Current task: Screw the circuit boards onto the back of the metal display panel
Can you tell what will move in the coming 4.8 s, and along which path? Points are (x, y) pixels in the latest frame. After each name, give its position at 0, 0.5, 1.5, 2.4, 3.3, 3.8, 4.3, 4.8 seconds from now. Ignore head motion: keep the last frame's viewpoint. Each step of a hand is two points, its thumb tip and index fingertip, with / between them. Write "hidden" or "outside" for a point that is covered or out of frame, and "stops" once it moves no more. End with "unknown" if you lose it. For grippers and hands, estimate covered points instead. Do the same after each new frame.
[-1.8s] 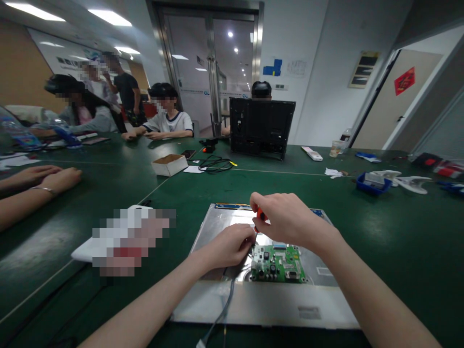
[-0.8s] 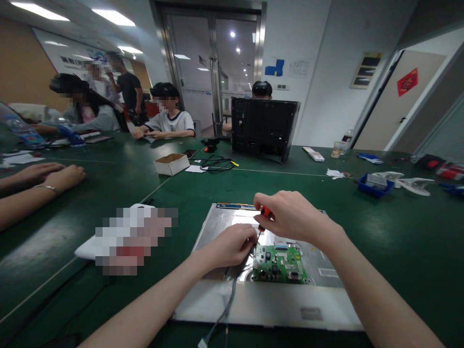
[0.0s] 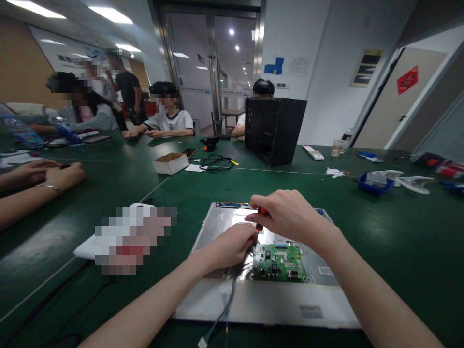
right hand: (250, 215)/(257, 215) (246, 216)/(256, 214) (250, 222)/(255, 215) (259, 220)/(258, 213) (258, 212)/(259, 208) (255, 213)/(258, 209) (257, 215)/(257, 211) (260, 219)/(255, 211)

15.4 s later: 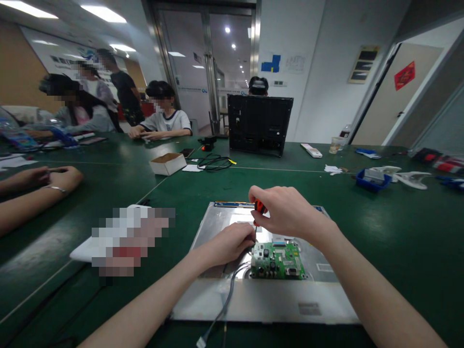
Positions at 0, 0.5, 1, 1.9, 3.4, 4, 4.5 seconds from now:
orange and black screwdriver: (257, 217) (258, 217) (257, 218) (258, 217) (257, 217) (263, 210) (266, 205)
left hand: (251, 242)/(251, 246) (251, 243)/(253, 246) (253, 242)/(253, 244) (251, 242)/(252, 246) (251, 243)/(252, 246) (250, 243)/(252, 244) (248, 234)/(257, 232)
right hand: (258, 213)/(254, 207) (256, 217)/(253, 210) (258, 217)/(252, 210) (255, 212)/(255, 206) (254, 213)/(252, 205) (259, 206)/(259, 199) (262, 202)/(263, 195)

